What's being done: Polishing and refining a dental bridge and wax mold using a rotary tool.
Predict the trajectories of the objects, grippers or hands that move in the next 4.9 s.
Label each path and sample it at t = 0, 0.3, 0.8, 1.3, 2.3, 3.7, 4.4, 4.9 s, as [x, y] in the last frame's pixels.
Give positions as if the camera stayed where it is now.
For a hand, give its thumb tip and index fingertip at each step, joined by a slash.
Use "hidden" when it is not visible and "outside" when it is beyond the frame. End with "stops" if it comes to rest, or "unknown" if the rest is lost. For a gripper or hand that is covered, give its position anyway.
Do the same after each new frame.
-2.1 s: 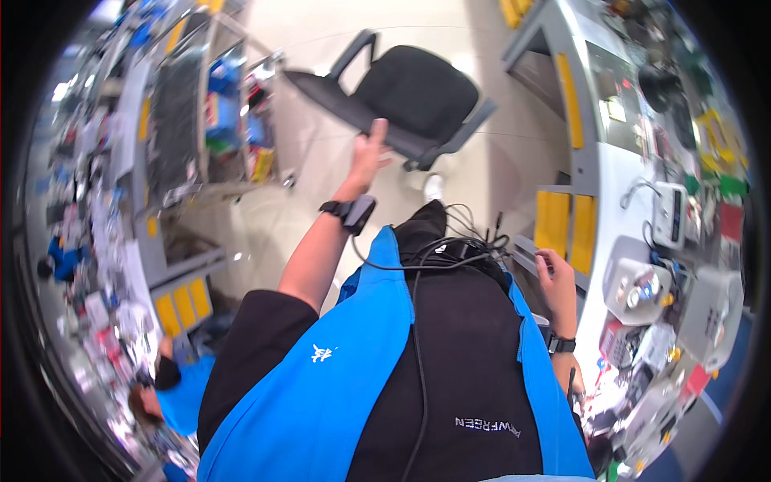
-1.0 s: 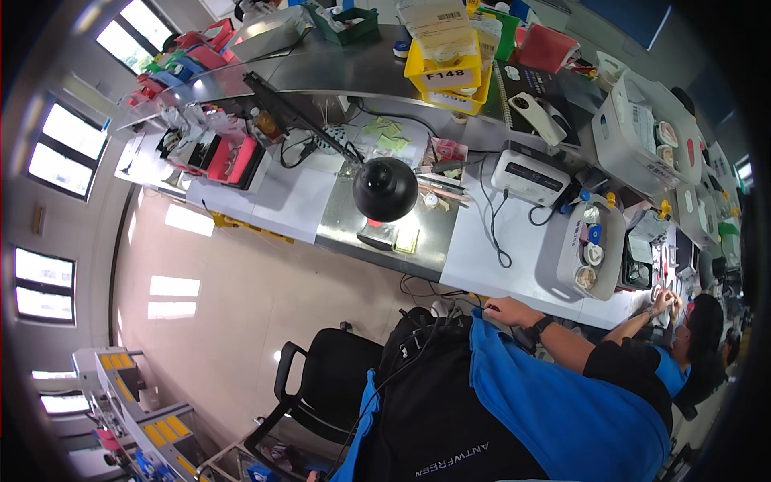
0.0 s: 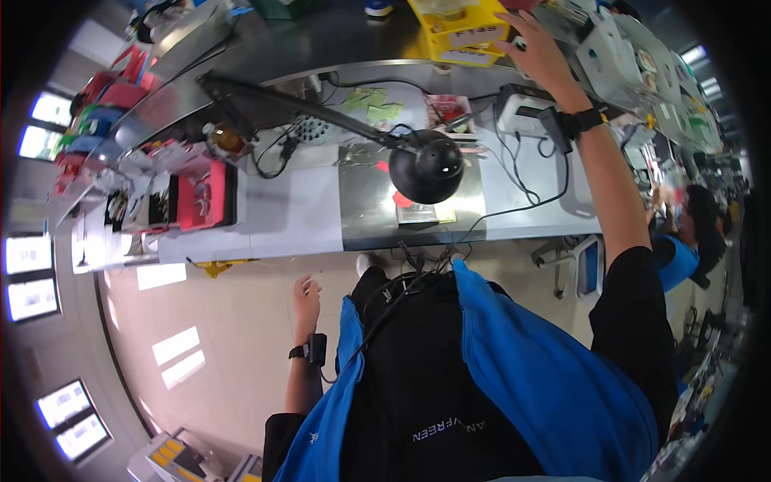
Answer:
black office chair: hidden hidden hidden [339, 375] [341, 289] hidden [345, 267] [345, 267]
yellow tray with clipped paper slip: [461, 18] [473, 11] [311, 229] [317, 213] [318, 207] [318, 207] [318, 207] [297, 215]
gray dental arch model: hidden hidden [342, 254] [310, 238] [290, 240] hidden hidden [276, 220]
left hand: [314, 282]/[311, 276] [308, 274]/[307, 266] [291, 267]/[274, 246] [292, 235]/[283, 231] [334, 286]/[332, 298] [371, 301]/[366, 296] [312, 276]/[310, 271] [283, 238]/[276, 233]
right hand: [503, 36]/[503, 13] [516, 38]/[522, 29] [393, 250]/[382, 246] [524, 273]/[524, 269] [478, 284]/[482, 282] [430, 314]/[427, 311] [495, 277]/[491, 274] [553, 181]/[545, 172]

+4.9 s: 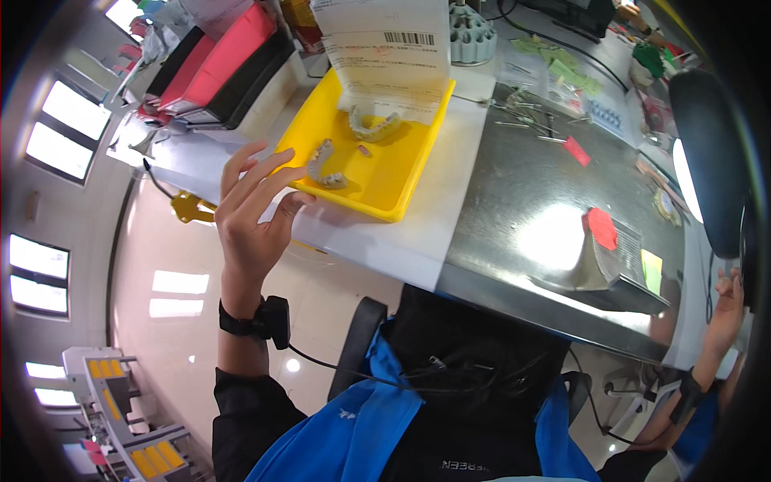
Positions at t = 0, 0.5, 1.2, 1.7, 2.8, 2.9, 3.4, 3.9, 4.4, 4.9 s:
yellow tray with clipped paper slip: [364, 145] [363, 108] stops
gray dental arch model: [322, 169] [288, 183] [534, 180] [600, 181] [596, 182] [598, 186] stops
left hand: [308, 188]/[298, 169] [306, 151]/[302, 134] [572, 161]/[531, 158] [608, 168]/[598, 158] [606, 198]/[609, 182] [607, 203]/[609, 184] [612, 203]/[613, 181] [612, 200]/[610, 185] [610, 196]/[612, 184] [590, 203]/[577, 187]
right hand: [737, 290]/[732, 274] [734, 257]/[734, 244] [675, 138]/[664, 123] [630, 207]/[633, 176] [630, 210]/[635, 186] [620, 214]/[621, 187] [630, 207]/[631, 196] [624, 212]/[630, 200] [628, 200]/[629, 186] [629, 205]/[630, 187]

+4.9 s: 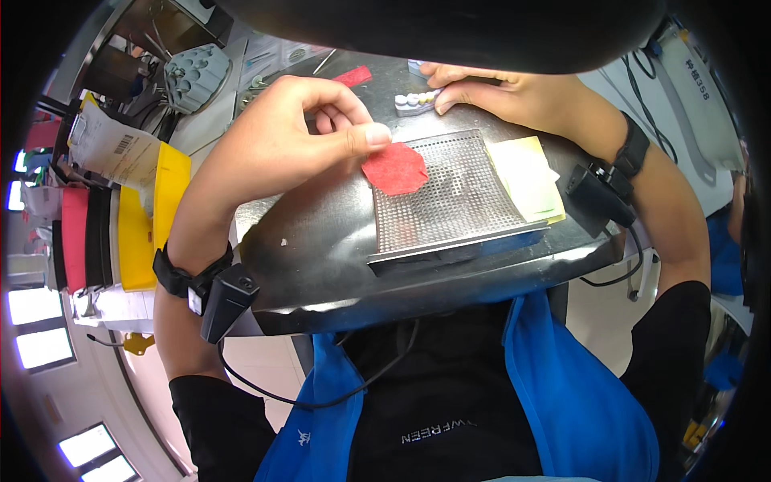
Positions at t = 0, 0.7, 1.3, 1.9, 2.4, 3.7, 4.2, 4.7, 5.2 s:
gray dental arch model: [422, 99] [424, 99] [434, 100] [427, 101] [425, 105] [435, 104] [426, 102] [418, 101] [435, 87]
red rectangular articulating paper strip: [352, 77] [361, 73] hidden hidden hidden [437, 88] [442, 92] [443, 96] [438, 81]
left hand: [384, 137]/[366, 129] [347, 73]/[342, 71] [411, 99]/[401, 78] [429, 113]/[419, 95] [425, 110]/[416, 92] [415, 106]/[415, 86] [431, 105]/[425, 87] [426, 110]/[415, 94] [425, 110]/[413, 88]
right hand: [442, 100]/[429, 78] [452, 100]/[449, 82] [457, 66]/[448, 53] [457, 74]/[451, 63] [451, 87]/[446, 69] [454, 94]/[472, 88] [463, 105]/[474, 91] [462, 105]/[472, 88] [471, 98]/[453, 65]

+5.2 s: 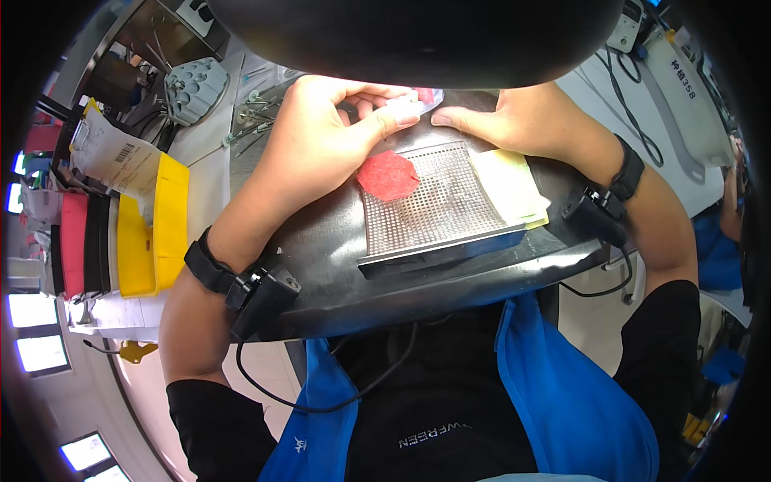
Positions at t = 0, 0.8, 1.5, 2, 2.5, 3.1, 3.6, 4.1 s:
gray dental arch model: [422, 101] [420, 111] [419, 107] [404, 116] [408, 108] [400, 103] [383, 128] [393, 88]
red rectangular articulating paper strip: [424, 95] [413, 92] [413, 89] [411, 111] [412, 118] [417, 116] [404, 123] [406, 98]
left hand: [412, 123]/[401, 102] [427, 127]/[398, 102] [430, 124]/[397, 107] [401, 130]/[392, 107] [402, 127]/[396, 108] [404, 124]/[398, 105] [390, 113]/[392, 92] [454, 197]/[461, 141]
right hand: [456, 111]/[439, 80] [428, 95]/[415, 76] [433, 91]/[415, 73] [424, 86]/[411, 69] [421, 103]/[400, 90] [436, 106]/[423, 90] [450, 51]/[432, 35] outside

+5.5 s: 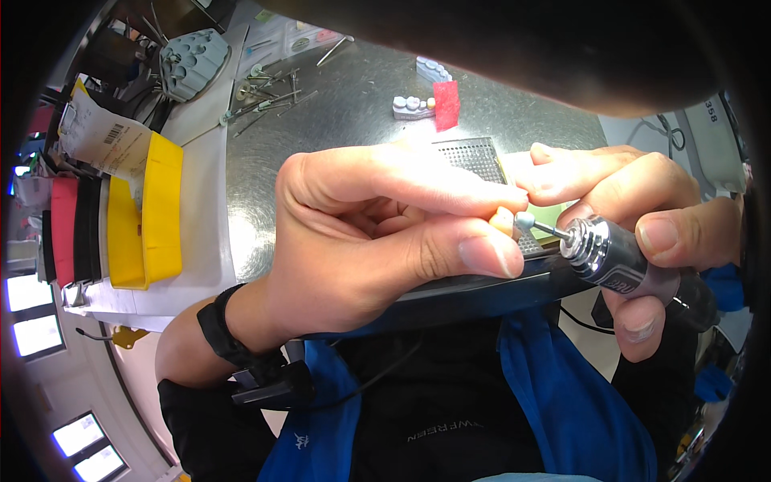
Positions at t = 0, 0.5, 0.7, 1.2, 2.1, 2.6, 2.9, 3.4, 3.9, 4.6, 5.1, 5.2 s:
small ivory dental crown: [502, 222] [500, 224] [508, 223] [501, 226] [523, 234] [516, 235] [506, 232] [504, 233] [501, 231] [422, 71] [412, 82] [410, 81]
red rectangular articulating paper strip: [446, 105] [446, 105] [446, 105] [446, 105] [446, 105] [446, 105] [446, 105] [446, 105] [446, 105] [446, 105] [446, 105] [437, 121]
rotary handpiece with grinding bur: [626, 265] [620, 270] [624, 271] [616, 265] [632, 283] [626, 286] [620, 277] [618, 278] [618, 272] hidden hidden hidden
left hand: [501, 280]/[496, 203] [506, 278]/[491, 208] [508, 282]/[493, 207] [500, 299]/[497, 214] [505, 299]/[504, 217] [504, 296]/[498, 224] [497, 297]/[492, 219] [499, 295]/[497, 218] [498, 292]/[498, 222] [400, 84]/[399, 79] [403, 96]/[399, 88] [400, 96]/[395, 86]
right hand: [620, 363]/[663, 235] [608, 362]/[652, 241] [606, 371]/[661, 241] [596, 352]/[651, 241] [585, 355]/[655, 254] [589, 366]/[652, 257] [593, 367]/[653, 261] [601, 365]/[656, 258] [614, 364]/[656, 246] outside [492, 64]/[500, 67] [476, 81]/[487, 79]

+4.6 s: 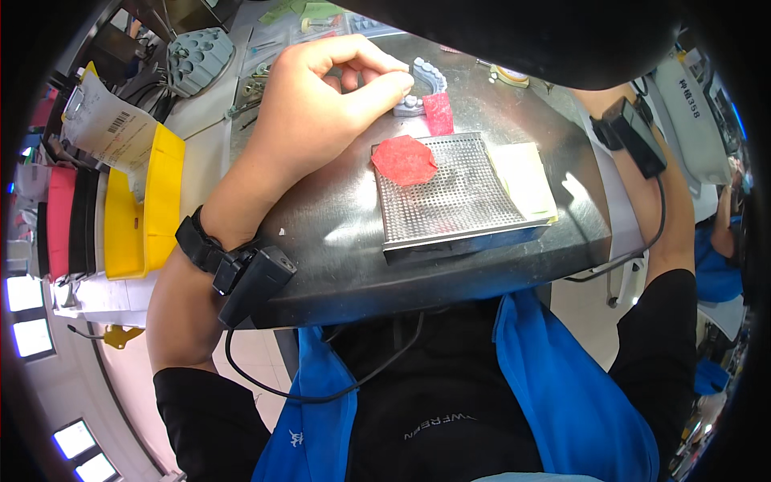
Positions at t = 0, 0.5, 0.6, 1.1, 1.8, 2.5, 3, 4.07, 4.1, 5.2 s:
gray dental arch model: [425, 92] [425, 92] [416, 95] [425, 88] [420, 87] [415, 89] [415, 89] [421, 107] [419, 108] [416, 114]
small ivory dental crown: [410, 75] [401, 84] [399, 84] [404, 91] [411, 102] hidden hidden hidden hidden hidden
red rectangular articulating paper strip: [438, 114] [438, 114] [426, 115] [433, 115] [433, 103] [430, 106] [427, 105] [431, 90] [429, 91] [427, 98]
left hand: [390, 87]/[389, 82] [393, 97]/[389, 90] [390, 97]/[385, 89] [406, 118]/[406, 97] [397, 116]/[398, 93] [405, 112]/[404, 90] [405, 112]/[404, 89] [432, 135]/[404, 100] [429, 134]/[402, 99] [431, 136]/[401, 110]
right hand: outside/[518, 1] [473, 67]/[480, 70] [458, 83]/[468, 81] [458, 81]/[466, 76] [444, 105]/[455, 108] [435, 112]/[451, 109] [432, 114]/[437, 109] [577, 95]/[558, 88] [569, 92]/[554, 87] [445, 96]/[440, 94]

